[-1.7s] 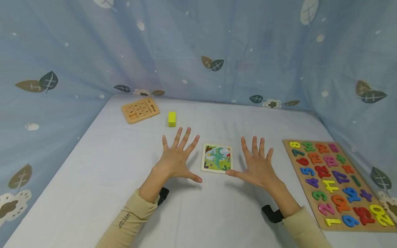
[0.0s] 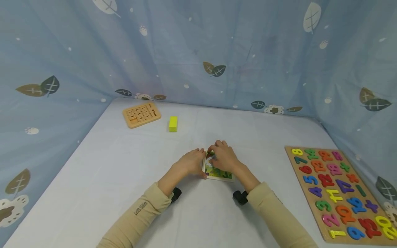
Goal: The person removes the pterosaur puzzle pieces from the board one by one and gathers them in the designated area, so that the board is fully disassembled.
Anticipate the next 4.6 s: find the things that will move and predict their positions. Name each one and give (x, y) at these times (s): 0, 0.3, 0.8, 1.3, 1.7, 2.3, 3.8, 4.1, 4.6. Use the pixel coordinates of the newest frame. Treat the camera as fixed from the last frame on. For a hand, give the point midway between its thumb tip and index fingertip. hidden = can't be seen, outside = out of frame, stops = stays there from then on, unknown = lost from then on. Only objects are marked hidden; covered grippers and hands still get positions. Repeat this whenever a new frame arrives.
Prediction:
jigsaw corner piece with brown and green patch: (211, 154) (210, 154) (212, 153) (224, 153) (238, 155) (240, 157) hidden hidden hidden
right hand: (207, 158) (208, 157) (206, 157) (219, 155) (235, 157) (237, 159) (215, 159) stops

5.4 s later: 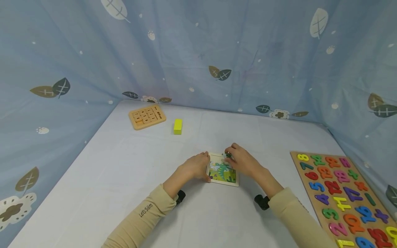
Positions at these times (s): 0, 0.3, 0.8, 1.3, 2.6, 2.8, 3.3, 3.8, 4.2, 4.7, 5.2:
jigsaw edge piece with teal pterosaur wing tip: (228, 156) (237, 156) (253, 160) (261, 164) (258, 166) stops
pale blue jigsaw corner piece with red spot: (232, 162) (232, 162) (232, 162) (232, 162) (232, 162) (232, 162) (231, 162) (231, 162) (232, 162) (238, 160) (257, 162)
right hand: (224, 158) (233, 160) (250, 162) (258, 166) (248, 163) (242, 163) (228, 165) (229, 165) (228, 164) (232, 163) (251, 163)

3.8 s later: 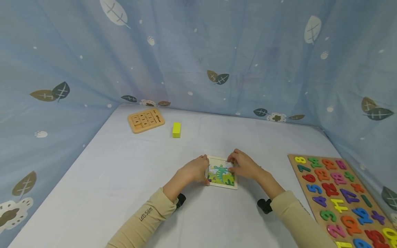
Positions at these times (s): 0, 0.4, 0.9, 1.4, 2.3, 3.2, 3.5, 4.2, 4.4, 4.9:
pale blue jigsaw corner piece with red spot: (230, 165) (230, 164) (236, 162) (255, 164) (269, 169) hidden hidden (270, 172) stops
right hand: (228, 167) (227, 167) (231, 165) (249, 165) (266, 173) (252, 167) (238, 167) (210, 172) stops

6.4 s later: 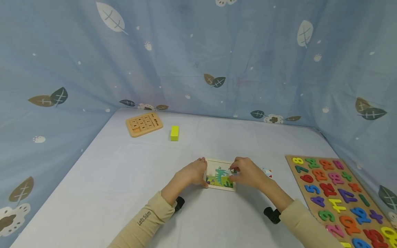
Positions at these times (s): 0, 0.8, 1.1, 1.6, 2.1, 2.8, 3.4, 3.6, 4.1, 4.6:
white and pale blue jigsaw edge piece: (233, 172) (242, 179) (241, 180) hidden hidden hidden hidden (242, 183) stops
jigsaw piece with teal pterosaur body: (220, 174) (220, 174) (220, 174) (220, 174) (220, 174) (220, 172) (233, 173) (243, 175) (256, 183) (257, 185)
right hand: (229, 176) (239, 184) (238, 185) (232, 178) (218, 175) (216, 176) (229, 176) (238, 180) (252, 188) (253, 189)

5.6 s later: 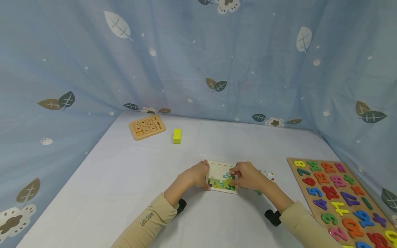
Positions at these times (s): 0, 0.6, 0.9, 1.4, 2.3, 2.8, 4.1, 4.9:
jigsaw edge piece with red and teal pterosaur head: (230, 176) (230, 176) (231, 175) (250, 176) (275, 188) (274, 189) hidden (275, 192)
right hand: (229, 179) (225, 181) (226, 179) (244, 180) (272, 194) (270, 194) (224, 185) (209, 188)

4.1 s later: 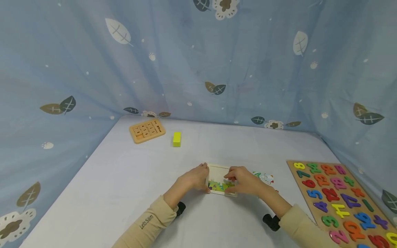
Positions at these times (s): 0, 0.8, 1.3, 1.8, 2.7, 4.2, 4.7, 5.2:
green jigsaw corner piece with dark plant: (213, 186) (214, 184) (213, 183) (212, 183) (231, 184) (245, 202) stops
right hand: (223, 187) (208, 191) (209, 188) (207, 190) (227, 187) (241, 206) (233, 196) (219, 188)

